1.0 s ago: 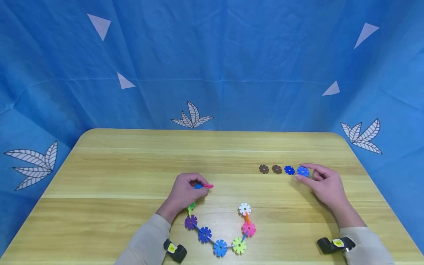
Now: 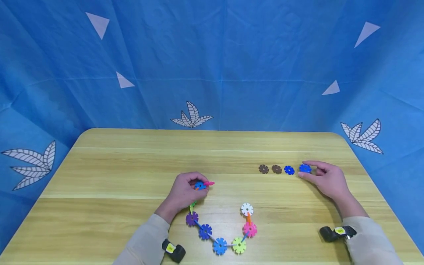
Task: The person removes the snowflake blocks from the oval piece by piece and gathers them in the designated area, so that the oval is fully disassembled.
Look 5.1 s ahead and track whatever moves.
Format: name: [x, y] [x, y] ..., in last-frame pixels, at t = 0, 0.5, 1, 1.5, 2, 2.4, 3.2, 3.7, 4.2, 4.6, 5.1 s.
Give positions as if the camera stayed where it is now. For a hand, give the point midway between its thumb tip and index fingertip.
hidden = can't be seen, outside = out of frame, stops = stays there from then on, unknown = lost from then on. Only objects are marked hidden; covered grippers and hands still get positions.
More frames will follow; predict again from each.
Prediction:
pink snowflake block: [209, 183] [209, 182] [211, 181] [214, 181] [216, 182] [216, 182] [216, 182] [217, 182] [230, 176] [235, 174] [253, 170]
right hand: [301, 167] [301, 169] [302, 168] [301, 168] [286, 171] [262, 174] [225, 182] [216, 184] [228, 178] [235, 176] [252, 172]

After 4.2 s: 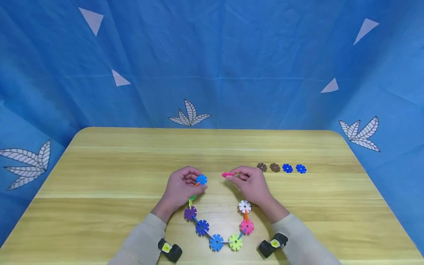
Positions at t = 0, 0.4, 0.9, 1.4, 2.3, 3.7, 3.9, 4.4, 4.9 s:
pink snowflake block: [228, 174] [234, 173] [252, 169] [252, 167] [248, 169] stops
light blue snowflake block: [201, 180] [202, 180] [203, 181] [204, 181] [205, 180] [211, 179] [213, 182] [214, 184] [214, 185]
orange snowflake block: [197, 184] [198, 185] [199, 185] [199, 184] [200, 183] [205, 182] [205, 183] [206, 185] [207, 186]
green snowflake block: [193, 198] [193, 199] [194, 199] [194, 198] [195, 197] [197, 185] stops
multicolored chain of snowflake blocks: [216, 242] [217, 242] [217, 243] [217, 243] [217, 242] [210, 240] [199, 241] [193, 243] [193, 243]
right hand: [226, 177] [234, 175] [250, 170] [251, 168] [250, 168] [237, 177] [232, 179] [216, 184] [212, 185]

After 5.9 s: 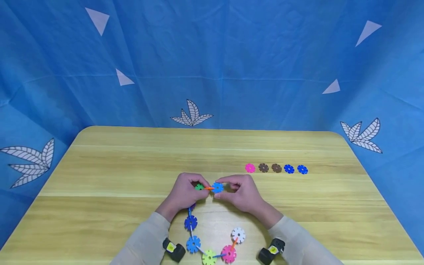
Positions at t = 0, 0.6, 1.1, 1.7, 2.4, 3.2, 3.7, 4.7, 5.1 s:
light blue snowflake block: [218, 188] [218, 189] [218, 191] [226, 187] [249, 180] [252, 181] stops
green snowflake block: [199, 187] [199, 187] [200, 188] [198, 187] [200, 185] [200, 184] [203, 183] [208, 184] [208, 184]
multicolored chain of snowflake blocks: [193, 244] [192, 244] [191, 245] [194, 244] [196, 240] [197, 238] [197, 238] [192, 236] [192, 236]
right hand: [217, 189] [216, 190] [217, 192] [224, 187] [246, 180] [250, 180] [253, 181] [230, 186] [221, 185]

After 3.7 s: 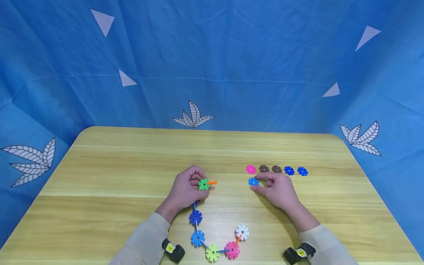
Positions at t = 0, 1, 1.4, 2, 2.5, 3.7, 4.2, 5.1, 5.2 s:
orange snowflake block: [213, 183] [217, 185] [218, 186] [219, 187] [220, 188] hidden [229, 186] [256, 183] [260, 183]
multicolored chain of snowflake blocks: [198, 239] [193, 237] [193, 237] [193, 239] [192, 240] [189, 237] stops
right hand: [253, 182] [231, 187] [222, 186] [218, 189] [219, 190] unknown

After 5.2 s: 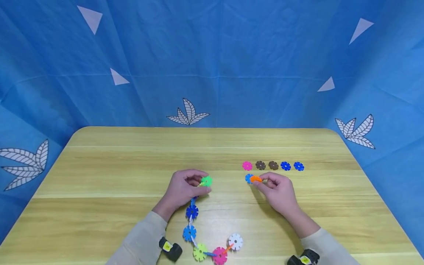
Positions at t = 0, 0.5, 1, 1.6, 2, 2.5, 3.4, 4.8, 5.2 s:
green snowflake block: [207, 181] [207, 181] [207, 182] [207, 181] [208, 180] [210, 181] [215, 185] [217, 189] [217, 189]
multicolored chain of snowflake blocks: [189, 233] [190, 233] [190, 233] [190, 233] [189, 229] [181, 222] stops
right hand: [255, 182] [263, 179] [264, 176] [265, 175] [269, 170] [260, 177] [219, 186] [216, 191] [214, 190]

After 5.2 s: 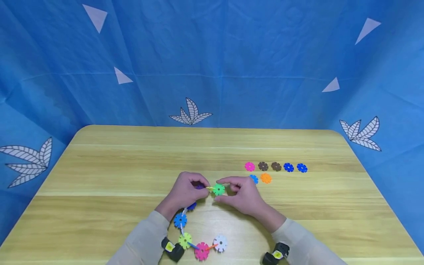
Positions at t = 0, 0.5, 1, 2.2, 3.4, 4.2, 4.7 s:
green snowflake block: [219, 190] [219, 191] [220, 193] [254, 189] [280, 179] stops
multicolored chain of snowflake blocks: [180, 220] [180, 222] [180, 223] [184, 217] [185, 214] stops
right hand: [216, 191] [217, 192] [219, 193] [252, 189] [277, 179] stops

